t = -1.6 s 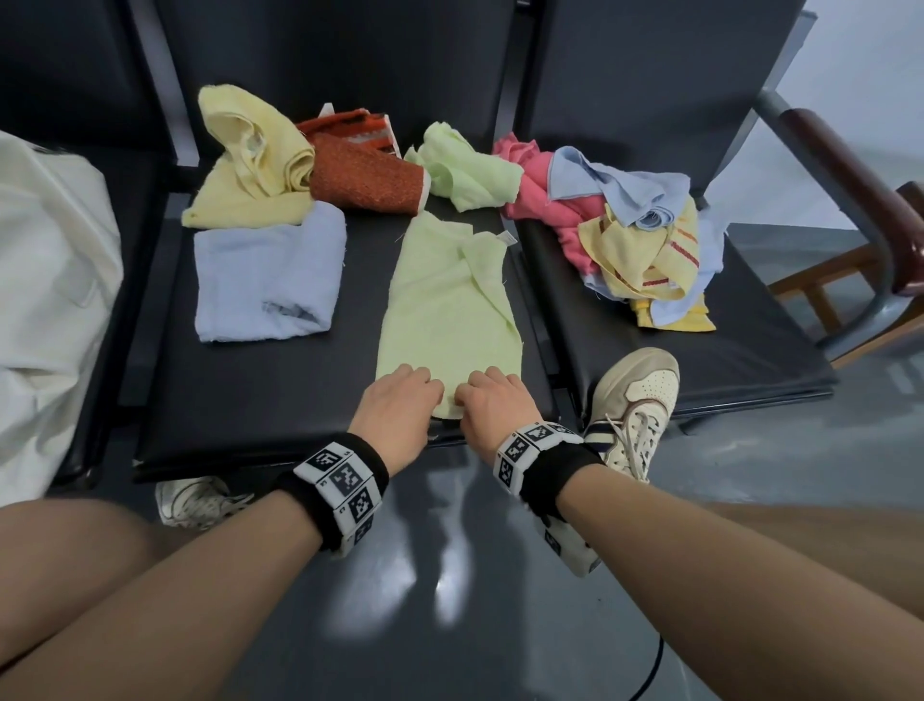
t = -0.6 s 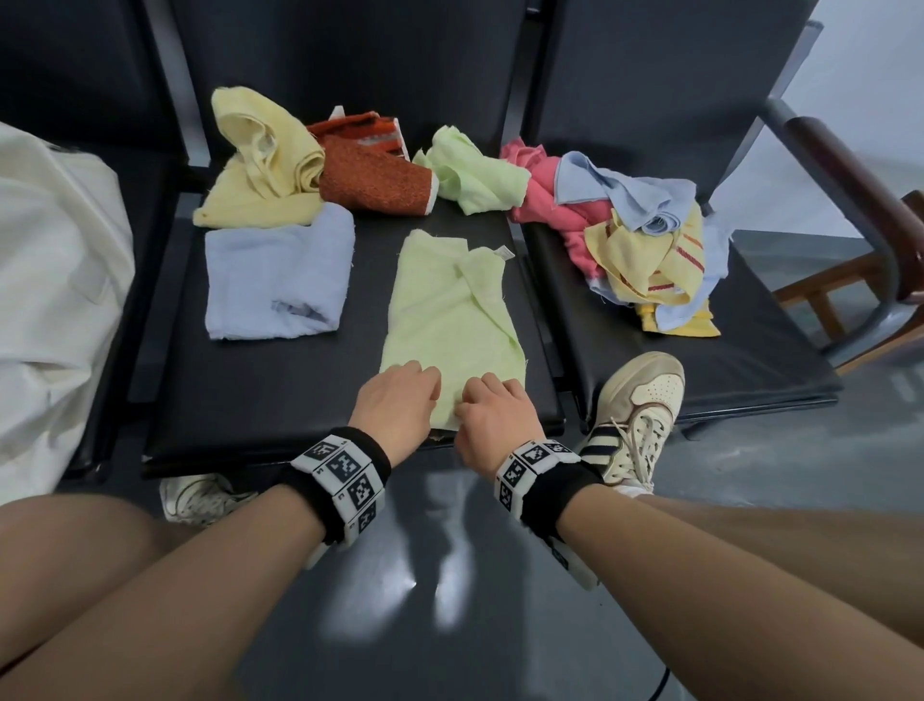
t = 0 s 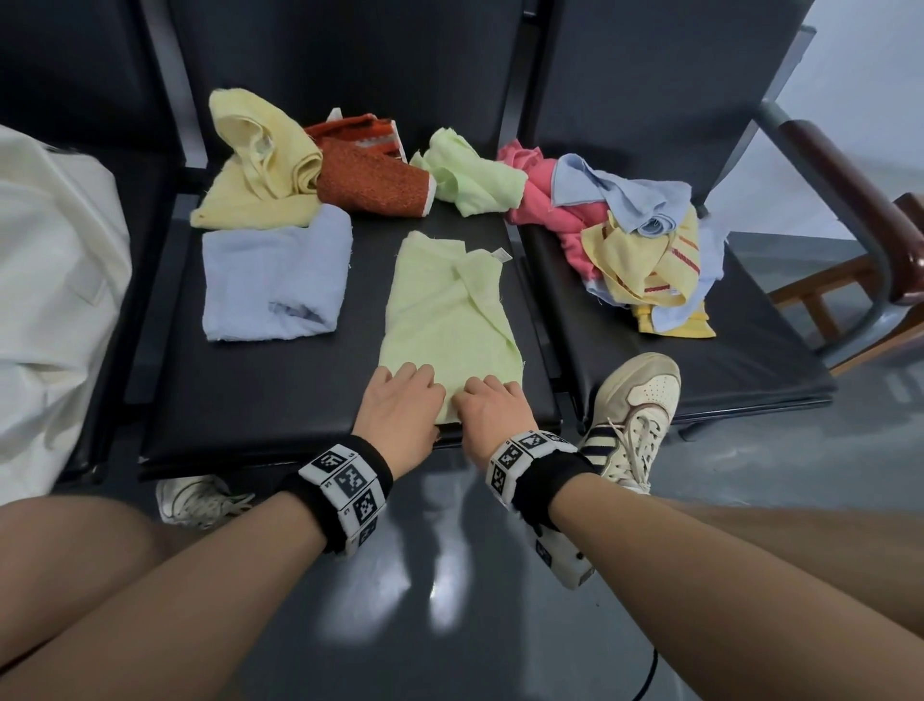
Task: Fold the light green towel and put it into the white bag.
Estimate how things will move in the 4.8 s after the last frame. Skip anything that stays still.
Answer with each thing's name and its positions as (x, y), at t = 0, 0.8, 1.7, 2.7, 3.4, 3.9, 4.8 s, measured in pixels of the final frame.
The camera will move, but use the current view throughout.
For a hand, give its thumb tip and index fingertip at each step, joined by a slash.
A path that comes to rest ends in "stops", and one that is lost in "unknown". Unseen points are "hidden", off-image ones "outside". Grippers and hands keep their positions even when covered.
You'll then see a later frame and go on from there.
light green towel: (450, 325) (446, 329) (440, 335) (438, 341) (440, 348) (439, 350) (441, 357)
left hand: (442, 417)/(438, 400) (438, 395)/(438, 385) (429, 397)/(434, 384) (431, 402)/(437, 383) (417, 425)/(433, 392) (426, 404)/(427, 383) (425, 404)/(428, 389)
right hand: (470, 420)/(457, 405) (458, 406)/(443, 390) (454, 415)/(453, 390) (451, 418)/(455, 389) (457, 407)/(445, 399) (449, 424)/(453, 390) (447, 422)/(451, 386)

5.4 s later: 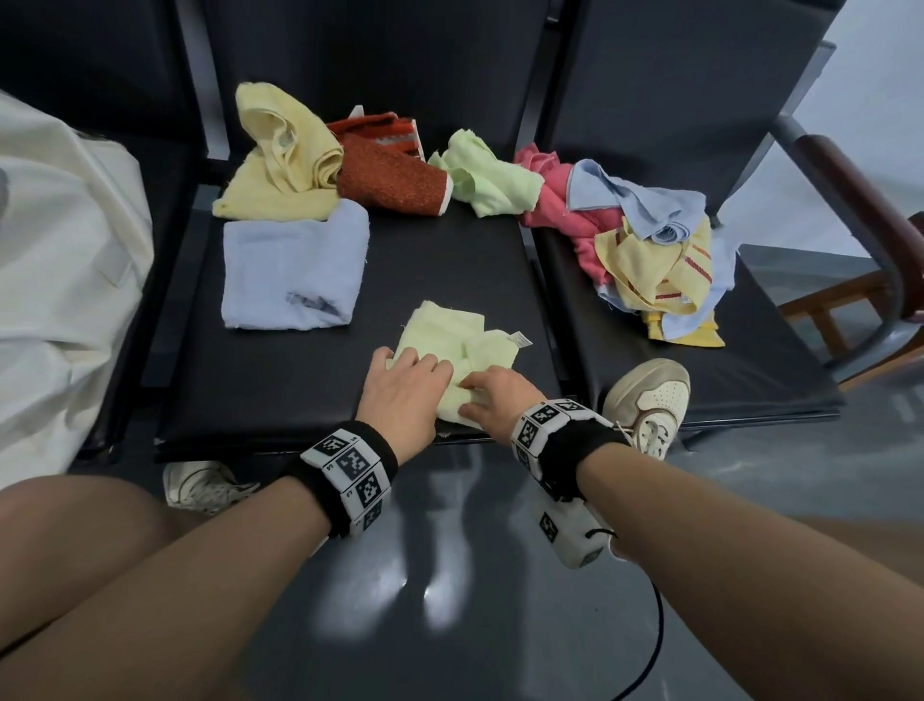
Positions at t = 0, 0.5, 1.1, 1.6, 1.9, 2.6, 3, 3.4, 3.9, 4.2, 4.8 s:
light green towel: (456, 358) (450, 365) (458, 368) (455, 373) (457, 379) (447, 378) (449, 385) (445, 388) (442, 385) (418, 370) (162, 245)
left hand: (427, 407)/(441, 384) (437, 400)/(435, 377) (427, 408)/(443, 381) (442, 393)/(443, 368) (426, 426)/(439, 382) (442, 391)/(438, 359) (429, 429)/(433, 372) (438, 396)/(434, 369) (439, 403)/(438, 352) (426, 392)/(406, 350) (160, 267)/(110, 262)
right hand: (459, 408)/(460, 386) (460, 413)/(465, 382) (457, 407)/(468, 376) (469, 414)/(467, 375) (466, 404)/(463, 371) (461, 396)/(457, 363) (456, 397)/(454, 373) (454, 409)/(451, 359) (465, 413)/(451, 353) (439, 393)/(415, 341) (166, 246)/(175, 194)

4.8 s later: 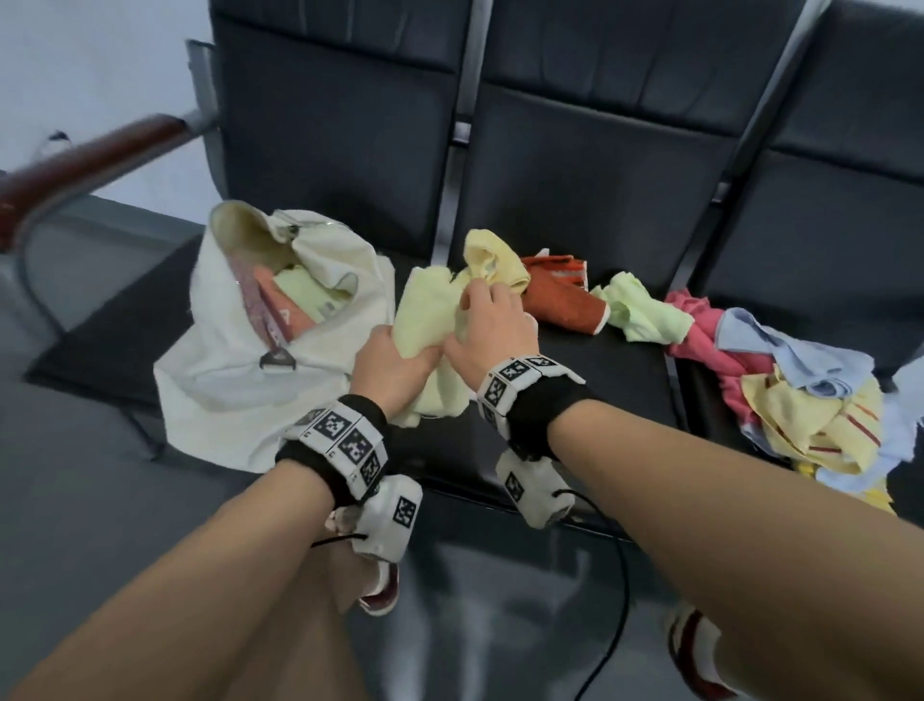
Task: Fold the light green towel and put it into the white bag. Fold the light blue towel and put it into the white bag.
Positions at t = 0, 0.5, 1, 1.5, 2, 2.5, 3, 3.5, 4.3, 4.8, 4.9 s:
light green towel: (430, 330) (327, 266) (302, 253) (292, 277) (293, 296) stops
light blue towel: (504, 355) (504, 355) (504, 355) (504, 355) (502, 344) (500, 334) (505, 336) (552, 317) (714, 327) (708, 315) (700, 310)
left hand: (438, 344)/(407, 335) (309, 287)/(309, 260) (298, 256)/(294, 257) (290, 268)/(278, 280) (348, 243)/(336, 230) (483, 354)/(483, 320) (506, 361)/(499, 357) (526, 313)/(529, 305) (625, 231)/(635, 217) (648, 284)/(621, 261) (633, 277)/(612, 278)
right hand: (450, 334)/(462, 305) (304, 274)/(343, 265) (294, 262)/(319, 245) (288, 295)/(292, 276) (353, 255)/(350, 233) (493, 356)/(489, 330) (505, 370)/(506, 355) (545, 329)/(544, 307) (677, 233)/(656, 237) (669, 230)/(648, 240) (667, 226)/(650, 238)

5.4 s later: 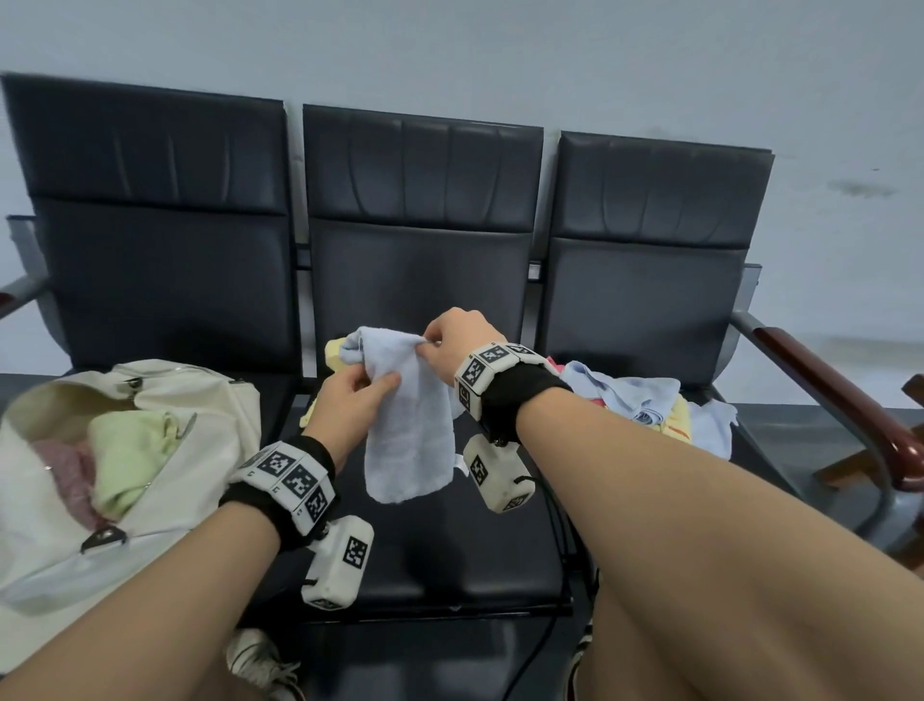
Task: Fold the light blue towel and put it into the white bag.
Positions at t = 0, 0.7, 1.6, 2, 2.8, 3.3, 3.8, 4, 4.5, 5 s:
light blue towel: (407, 416) (375, 371) (397, 389) (394, 422) (408, 403) (386, 431) (386, 423) (406, 400) (395, 414) (428, 469)
left hand: (397, 371)/(398, 371) (370, 366)/(368, 352) (345, 376)/(331, 381) (348, 361)/(310, 351) (336, 406)/(350, 400) (387, 383)/(374, 391) (345, 328)/(334, 337) (339, 324)/(333, 336) (349, 336)/(346, 338) (403, 440)/(402, 410)
right hand: (417, 341)/(418, 346) (392, 311)/(373, 310) (426, 315)/(418, 320) (427, 330)/(434, 333) (434, 304)/(430, 310) (432, 331)/(414, 328) (446, 311)/(429, 305) (444, 312)/(428, 318) (434, 303)/(440, 320) (445, 277)/(451, 296)

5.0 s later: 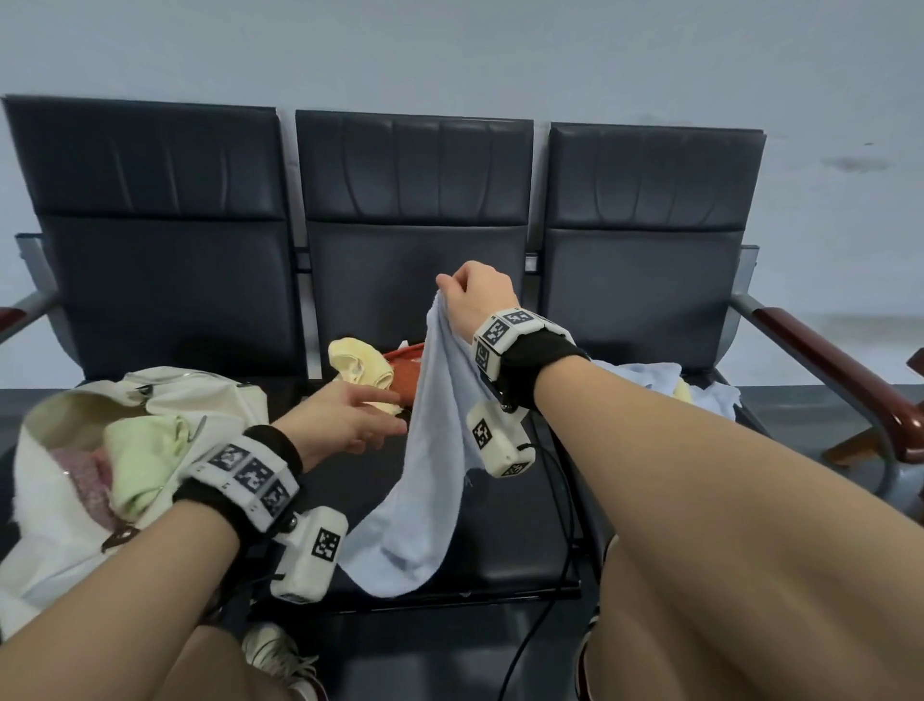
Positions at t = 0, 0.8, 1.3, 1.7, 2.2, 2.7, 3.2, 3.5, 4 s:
light blue towel: (430, 455) (427, 481) (424, 425) (406, 376) (381, 347) (398, 407) (364, 466) (344, 480) (356, 462)
left hand: (405, 429)/(403, 402) (441, 462)/(439, 464) (376, 316)/(415, 318) (339, 273)/(375, 261) (316, 272)/(325, 245) (334, 346)/(345, 331) (306, 392)/(317, 413) (299, 406)/(340, 417) (300, 390)/(317, 395)
right hand: (439, 270)/(446, 288) (425, 259)/(430, 276) (421, 288)/(432, 307) (428, 275)/(439, 320) (421, 275)/(397, 347) (429, 318)/(425, 332) (370, 354)/(386, 367) (345, 378)/(343, 363) (370, 346)/(387, 347)

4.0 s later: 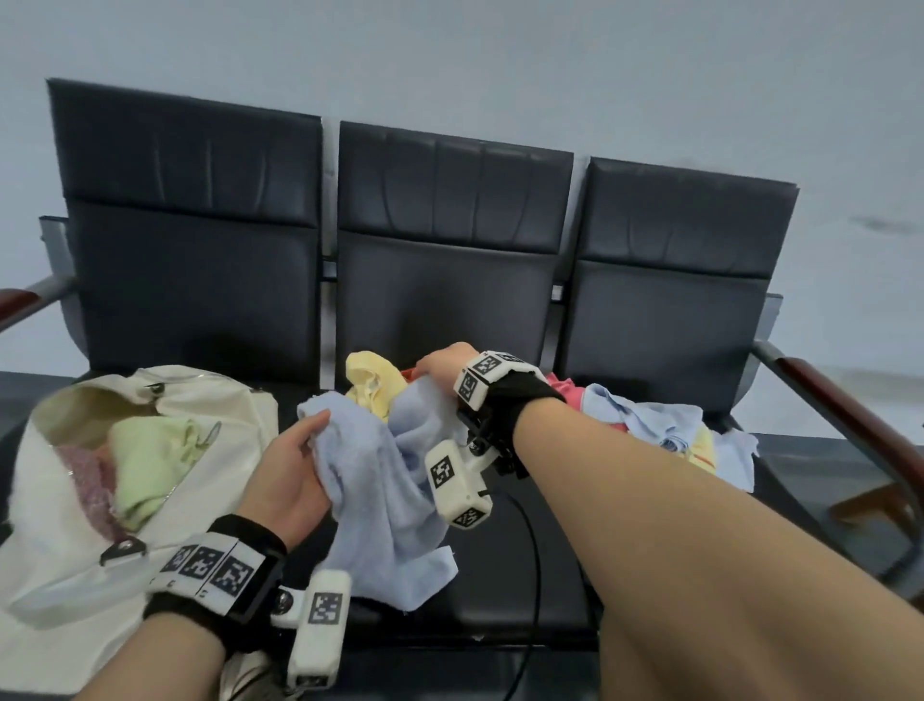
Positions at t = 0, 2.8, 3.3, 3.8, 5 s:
light blue towel: (384, 489) (422, 447) (429, 443) (448, 445) (459, 482)
left hand: (334, 407)/(352, 415) (314, 348)/(312, 329) (308, 363)/(297, 330) (305, 354)/(291, 335) (287, 385)/(295, 344)
right hand: (408, 367)/(421, 368) (566, 329)/(571, 343) (578, 353)/(577, 367) (589, 368)/(584, 344) (629, 425)/(613, 406)

